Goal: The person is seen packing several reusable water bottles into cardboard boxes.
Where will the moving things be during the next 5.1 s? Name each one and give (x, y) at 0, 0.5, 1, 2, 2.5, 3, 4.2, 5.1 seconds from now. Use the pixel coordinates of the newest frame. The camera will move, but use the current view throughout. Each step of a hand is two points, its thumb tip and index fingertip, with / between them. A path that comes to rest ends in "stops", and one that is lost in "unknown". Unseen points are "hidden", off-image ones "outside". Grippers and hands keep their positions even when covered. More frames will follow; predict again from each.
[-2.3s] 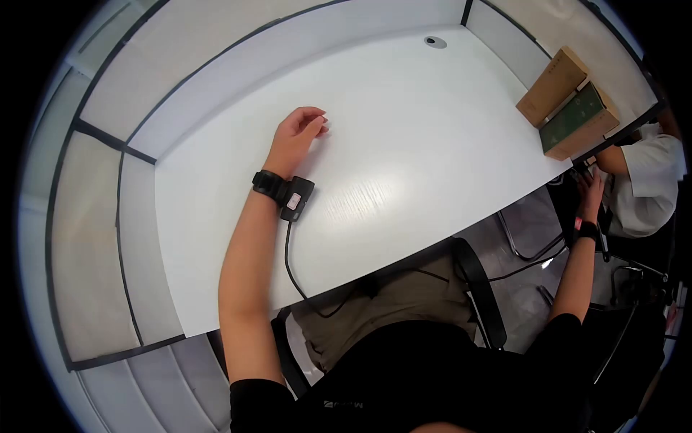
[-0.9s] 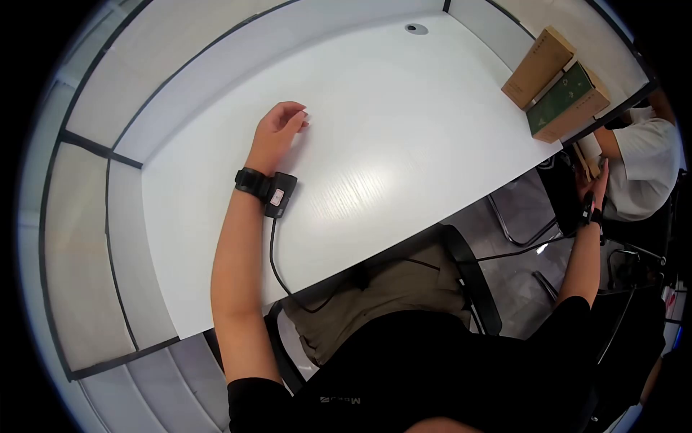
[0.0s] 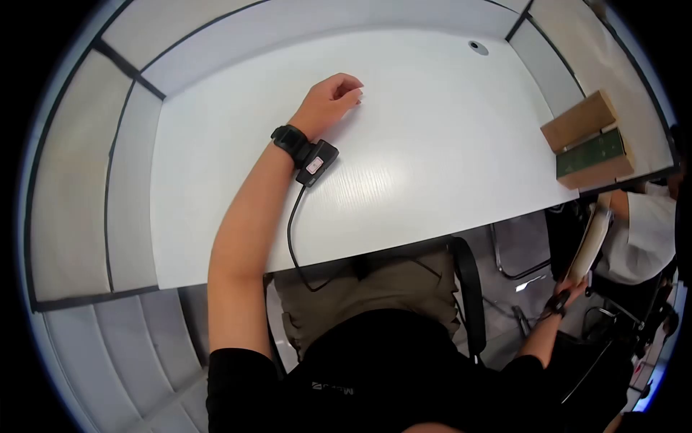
cream water bottle with gray lid: (590, 244) (593, 237) (359, 95) (355, 41) (450, 24) (443, 23) (432, 25) (432, 25)
brown and green cardboard bottle box: (585, 238) (593, 191) (353, 126) (313, 51) (318, 67) (339, 62) (328, 59) (322, 59)
left hand: (359, 92)/(360, 89) (374, 109)/(373, 100) (410, 160)/(418, 118) (319, 64)/(330, 57) (318, 60)/(343, 62) (332, 70)/(323, 56) (317, 58)/(303, 60) (303, 58)/(335, 57)
right hand: (579, 272)/(582, 266) (580, 276)/(576, 246) (451, 97)/(425, 89) (355, 74)/(353, 67) (426, 42)/(448, 41) (415, 48)/(452, 38) (368, 59)/(353, 61) (350, 84)/(348, 56)

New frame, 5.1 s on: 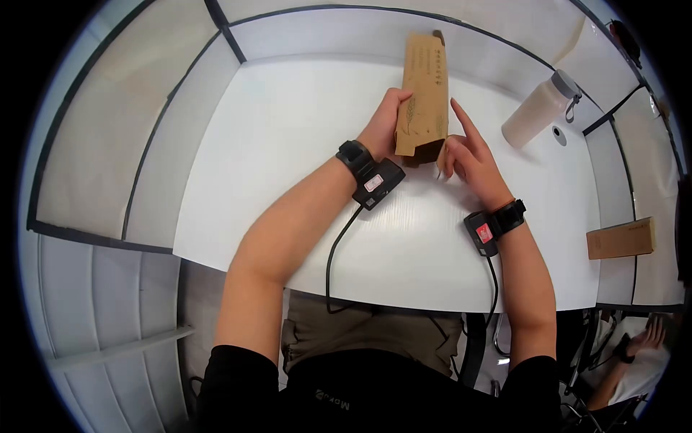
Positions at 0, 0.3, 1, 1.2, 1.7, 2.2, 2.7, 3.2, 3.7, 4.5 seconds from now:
brown and green cardboard bottle box: (424, 97) (431, 98) (451, 88) (461, 91) (440, 89) (429, 88) stops
left hand: (409, 90)/(437, 101) (412, 89)/(437, 99) (455, 133)/(435, 87) (449, 136)/(439, 91) (433, 118)/(439, 96) (446, 145)/(445, 102) (441, 132)/(437, 100) (444, 142)/(442, 101) (438, 132)/(425, 88) (426, 115)/(420, 89)
right hand: (448, 139)/(451, 107) (436, 149)/(454, 102) (457, 131)/(462, 113) (463, 127)/(477, 106) (458, 135)/(459, 122) (459, 130)/(466, 110) (459, 143)/(459, 114) (463, 138)/(465, 113) (462, 136)/(462, 122) (527, 121)/(562, 130)

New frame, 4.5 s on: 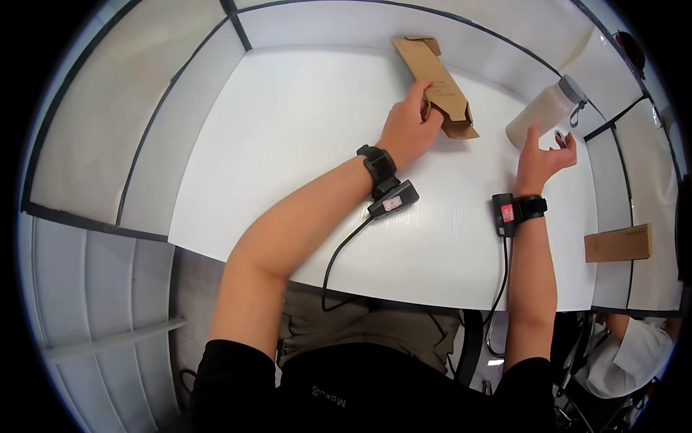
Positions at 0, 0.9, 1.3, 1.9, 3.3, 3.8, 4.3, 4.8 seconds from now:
cream water bottle with gray lid: (545, 113) (481, 124) (488, 114) (502, 109) (456, 112) (450, 123) (466, 132) hidden
brown and green cardboard bottle box: (437, 87) (431, 67) (427, 64) (425, 66) (397, 53) (414, 56) (451, 92) (449, 107)
left hand: (435, 110)/(429, 84) (438, 92)/(422, 70) (431, 96)/(423, 74) (445, 98)/(430, 89) (424, 112)/(378, 73) (421, 117)/(399, 70) (452, 147)/(443, 105) (440, 170)/(415, 102)
right hand: (533, 123)/(566, 134) (506, 138)/(514, 103) (507, 132)/(523, 102) (512, 130)/(532, 105) (458, 133)/(485, 110) (466, 156)/(465, 110) (469, 137)/(498, 103) (456, 155)/(468, 102)

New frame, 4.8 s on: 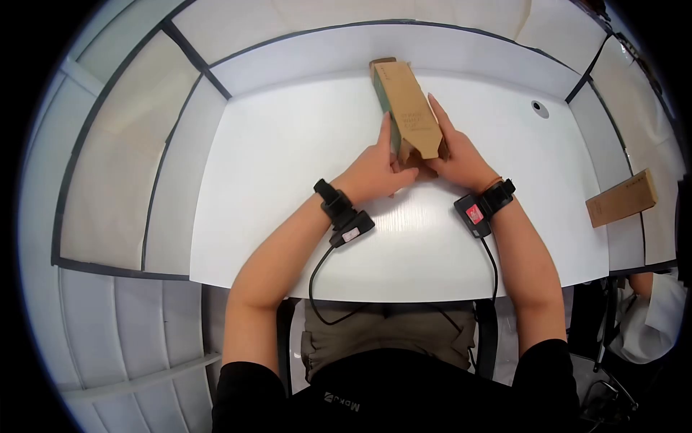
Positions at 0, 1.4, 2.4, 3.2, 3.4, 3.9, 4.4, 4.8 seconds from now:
brown and green cardboard bottle box: (407, 111) (381, 124) (381, 122) (376, 117) (376, 114) (372, 113) stops
left hand: (411, 173)/(377, 115) (383, 186)/(389, 127) (394, 192)/(391, 128) (374, 163)/(383, 122) (376, 159)/(382, 123) (378, 170)/(377, 121) (390, 168)/(389, 120) (387, 150)/(392, 118)
right hand: (426, 155)/(424, 101) (418, 167)/(405, 122) (414, 171)/(405, 121) (426, 148)/(411, 126) (428, 137)/(413, 130) (422, 147)/(410, 142) (419, 157)/(410, 117) (419, 144)/(408, 117)

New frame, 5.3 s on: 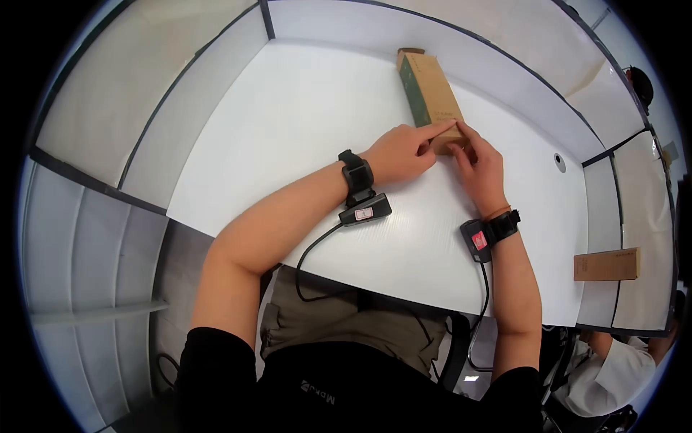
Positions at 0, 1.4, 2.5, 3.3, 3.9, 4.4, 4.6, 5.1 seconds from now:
brown and green cardboard bottle box: (430, 97) (430, 97) (441, 111) (479, 115) (480, 107) (502, 119) (502, 119) (488, 116)
left hand: (428, 151)/(451, 118) (436, 151)/(459, 123) (440, 132)/(422, 109) (440, 167)/(438, 99) (484, 123)/(464, 35) (506, 138)/(510, 55) (508, 137)/(516, 71) (502, 120)/(504, 56)
right hand: (453, 147)/(458, 123) (462, 137)/(463, 125) (462, 138)/(457, 123) (472, 148)/(478, 117) (513, 92)/(528, 61) (551, 78)/(547, 76) (550, 81)/(532, 74) (534, 84)/(516, 55)

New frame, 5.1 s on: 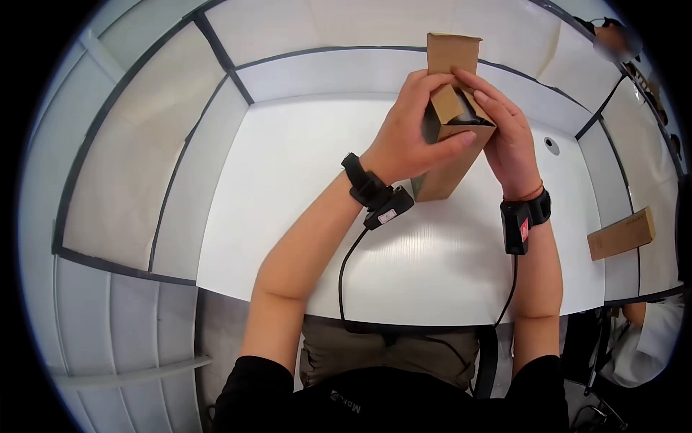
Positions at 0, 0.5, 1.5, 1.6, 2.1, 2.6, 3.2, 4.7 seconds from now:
brown and green cardboard bottle box: (452, 143) (453, 151) (451, 146) (454, 144) (451, 143) (458, 141) (447, 139) (558, 194)
left hand: (466, 142)/(451, 76) (468, 135)/(467, 93) (447, 114)/(434, 82) (448, 115)/(440, 92) (452, 108)/(445, 108) (456, 102)/(444, 105) (449, 91)/(429, 69) (415, 165)/(418, 157)
right hand: (487, 94)/(463, 68) (497, 103)/(472, 95) (475, 100)/(459, 90) (479, 96)/(462, 89) (478, 96)/(464, 91) (479, 97)/(472, 91) (472, 100)/(467, 95) (530, 231)/(547, 204)

